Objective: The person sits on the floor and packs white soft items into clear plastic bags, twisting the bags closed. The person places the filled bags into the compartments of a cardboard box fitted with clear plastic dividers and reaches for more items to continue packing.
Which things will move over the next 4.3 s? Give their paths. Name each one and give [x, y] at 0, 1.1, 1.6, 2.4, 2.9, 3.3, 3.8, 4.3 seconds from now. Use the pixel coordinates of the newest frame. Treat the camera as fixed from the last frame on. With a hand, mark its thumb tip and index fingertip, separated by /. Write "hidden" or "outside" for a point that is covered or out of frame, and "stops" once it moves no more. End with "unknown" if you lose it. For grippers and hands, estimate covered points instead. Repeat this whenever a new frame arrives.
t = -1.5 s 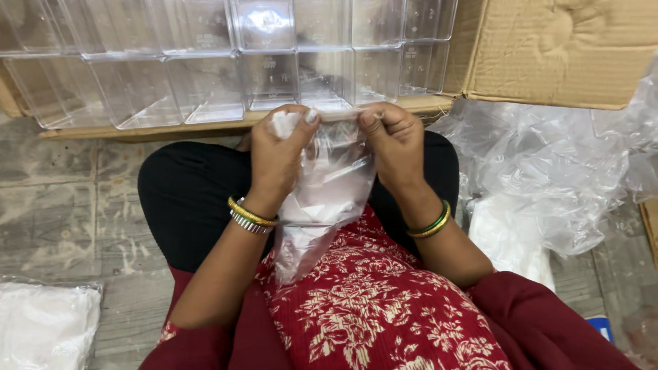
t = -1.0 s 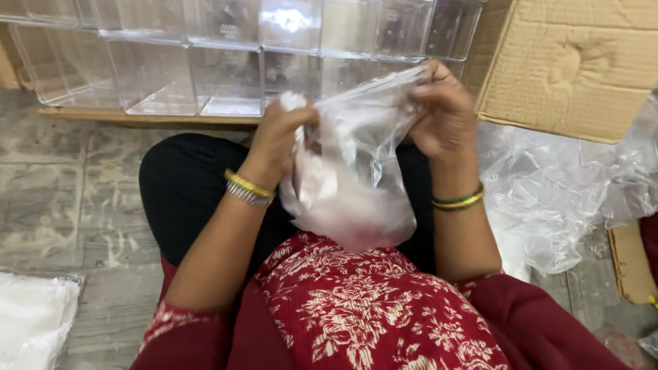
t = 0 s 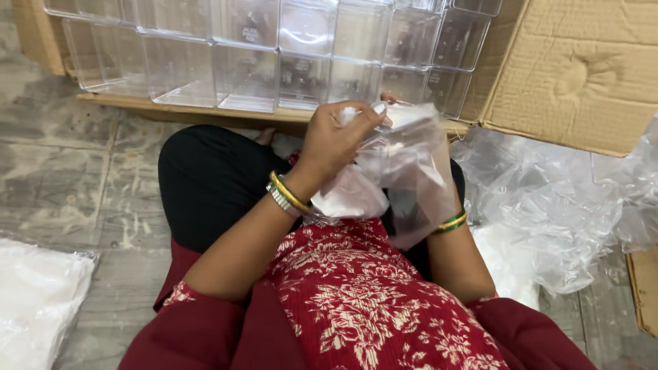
bunch of white plastic bags: [352, 185] [282, 164] [273, 206] [222, 208] [244, 201] [283, 185] [304, 190] [322, 203]
clear plastic bag: [413, 170] [546, 217] [511, 181] hidden hidden hidden hidden hidden
clear plastic bag: hidden hidden hidden hidden hidden hidden [331, 170] [346, 179]
clear plastic container: [409, 139] [556, 219] hidden hidden hidden hidden hidden hidden
left hand: [372, 114]/[375, 119] [273, 125]/[269, 97] [280, 149]/[287, 131] [191, 145]/[185, 142] [231, 145]/[221, 135] [282, 126]/[272, 119] [314, 137]/[304, 131] [310, 127]/[324, 128]
right hand: [413, 114]/[397, 99] [570, 229]/[570, 225] [482, 191]/[518, 185] [232, 78]/[269, 48] [272, 85]/[297, 63] [325, 102]/[344, 80] [347, 139]/[350, 131] [377, 120]/[366, 132]

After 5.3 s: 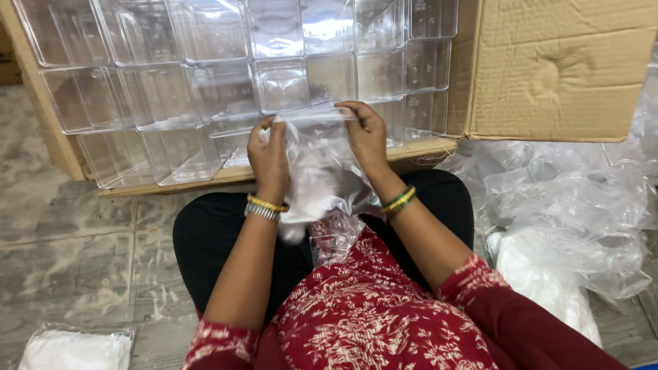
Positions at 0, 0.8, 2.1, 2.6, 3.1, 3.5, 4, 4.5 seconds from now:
bunch of white plastic bags: [306, 190] [299, 241] [264, 245] [287, 226] [311, 220] [320, 217] [309, 223] [278, 204]
clear plastic bag: [324, 159] [362, 250] hidden hidden hidden hidden hidden hidden
clear plastic bag: hidden hidden hidden hidden [329, 184] [333, 214] [333, 207] [296, 180]
clear plastic container: [314, 128] [370, 241] hidden hidden hidden hidden hidden hidden
left hand: [283, 122]/[284, 123] [349, 177]/[345, 183] [229, 190]/[228, 184] [266, 165]/[265, 161] [295, 162]/[283, 156] [300, 155]/[304, 159] [281, 152]/[281, 153] [275, 133]/[279, 130]
right hand: [346, 116]/[340, 108] [380, 224]/[355, 210] [274, 164]/[275, 109] [367, 89]/[372, 77] [364, 143]/[368, 138] [358, 156]/[352, 156] [372, 126]/[380, 114] [330, 123]/[326, 108]

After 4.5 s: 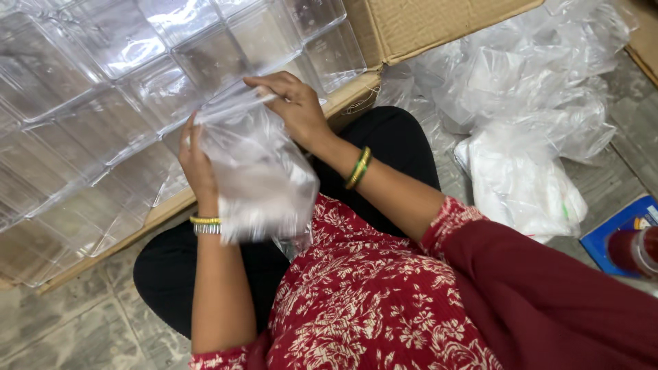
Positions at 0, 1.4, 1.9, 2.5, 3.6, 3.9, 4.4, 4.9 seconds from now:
bunch of white plastic bags: [252, 195] [242, 218] [261, 220] [261, 224] [233, 248] [238, 226] [305, 189] [308, 202]
clear plastic bag: [257, 164] [493, 53] hidden hidden hidden hidden hidden hidden
clear plastic container: [234, 115] [486, 48] hidden hidden hidden hidden hidden hidden
left hand: [213, 128]/[216, 123] [194, 168]/[187, 174] [194, 170]/[133, 175] [187, 179]/[141, 189] [165, 196]/[141, 197] [190, 186]/[170, 173] [273, 157]/[253, 142] [269, 156]/[258, 148]
right hand: [261, 93]/[249, 79] [507, 48]/[536, 38] [221, 89]/[212, 65] [127, 142]/[127, 76] [272, 92]/[233, 71] [257, 71]/[256, 54] [298, 136]/[289, 122] [323, 117]/[319, 113]

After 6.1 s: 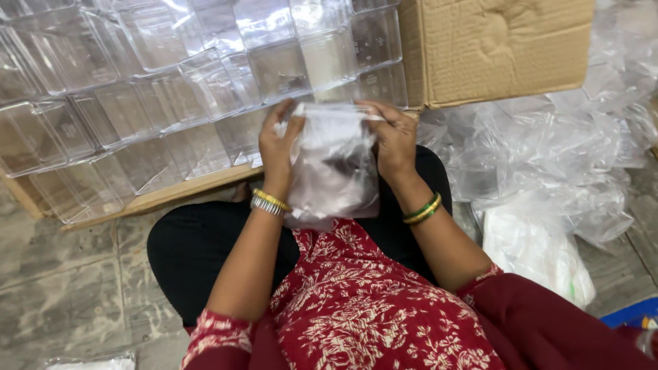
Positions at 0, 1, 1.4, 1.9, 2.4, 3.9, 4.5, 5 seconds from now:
bunch of white plastic bags: [324, 185] [319, 216] [319, 211] [324, 219] [307, 221] [317, 215] [299, 243] [278, 232]
clear plastic bag: [332, 159] [543, 158] [564, 135] hidden hidden hidden hidden hidden
clear plastic bag: hidden hidden hidden [325, 199] [315, 210] [322, 194] [360, 249] [565, 142]
clear plastic container: [331, 125] [543, 158] hidden hidden hidden hidden hidden hidden
clear plastic container: hidden hidden hidden hidden [280, 135] [310, 161] [365, 238] [565, 145]
left hand: [300, 113]/[299, 113] [318, 185]/[307, 157] [317, 173]/[306, 168] [309, 173]/[295, 158] [265, 168]/[274, 173] [275, 157]/[285, 158] [333, 175]/[331, 178] [258, 177]/[253, 188]
right hand: [367, 115]/[360, 103] [558, 166]/[583, 162] [568, 140]/[603, 156] [338, 154]/[337, 153] [329, 172]/[326, 163] [334, 140]/[324, 117] [396, 214]/[364, 208] [569, 151]/[607, 153]

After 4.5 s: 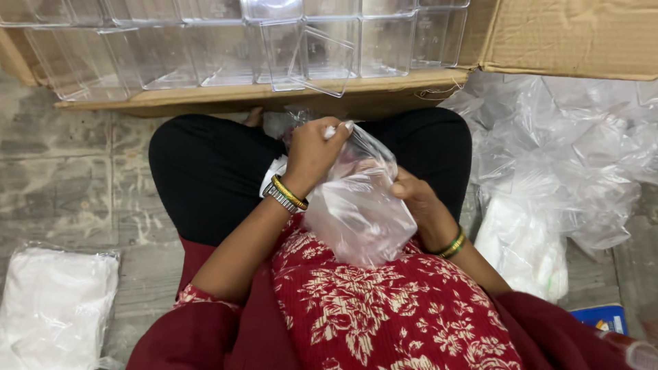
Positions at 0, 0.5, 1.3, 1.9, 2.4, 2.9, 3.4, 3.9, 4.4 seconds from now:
bunch of white plastic bags: [298, 185] [281, 169] [278, 153] [306, 168] [317, 177] [322, 188] [331, 191] [334, 190] [329, 196]
clear plastic bag: [358, 203] [577, 148] hidden hidden hidden hidden hidden hidden hidden
clear plastic container: [368, 193] [577, 151] hidden hidden hidden hidden hidden hidden hidden
clear plastic container: [323, 62] [323, 62] [330, 59] [320, 104] [331, 130] [327, 140] [338, 133] [350, 132] [329, 144]
left hand: [349, 124]/[344, 128] [273, 106]/[265, 116] [303, 54]/[274, 58] [308, 100]/[298, 75] [307, 120]/[304, 74] [321, 137]/[318, 81] [323, 137]/[325, 76] [324, 129]/[332, 80] [303, 136]/[317, 90]
right hand: [404, 177]/[372, 165] [578, 158]/[612, 168] [338, 99]/[342, 81] [351, 96]/[345, 80] [356, 179]/[373, 87] [345, 169]/[368, 69] [354, 185]/[373, 89] [370, 185]/[379, 84] [349, 194]/[359, 97]

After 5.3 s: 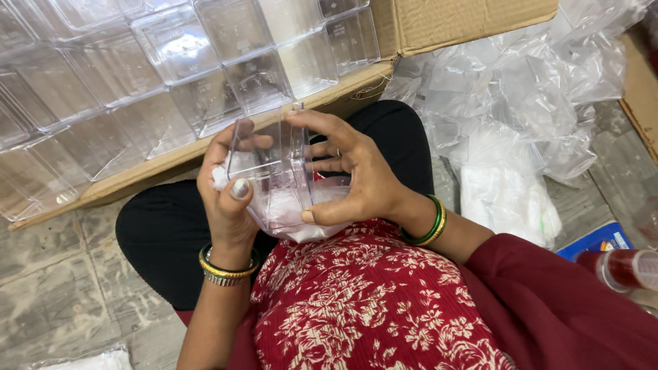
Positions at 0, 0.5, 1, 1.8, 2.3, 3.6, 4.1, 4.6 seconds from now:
bunch of white plastic bags: [293, 211] [292, 208] [270, 163] [260, 191] [211, 199] [275, 203] [278, 202] [293, 202]
clear plastic bag: hidden hidden hidden hidden [200, 177] [284, 187] [285, 198] [298, 183]
clear plastic container: [272, 173] [279, 173] hidden hidden hidden [222, 113] stops
left hand: [246, 181]/[246, 123] [250, 179]/[251, 120] [237, 134]/[197, 94] [233, 156]/[215, 139] [158, 161]/[144, 160] [247, 152]/[233, 143] [224, 154]/[236, 162] [232, 165]/[229, 166]
right hand: [313, 218]/[292, 121] [313, 224]/[291, 120] [276, 102]/[287, 30] [252, 154]/[246, 141] [196, 123]/[212, 62] [268, 129]/[274, 120] [290, 123]/[291, 135] [299, 110]/[305, 95]

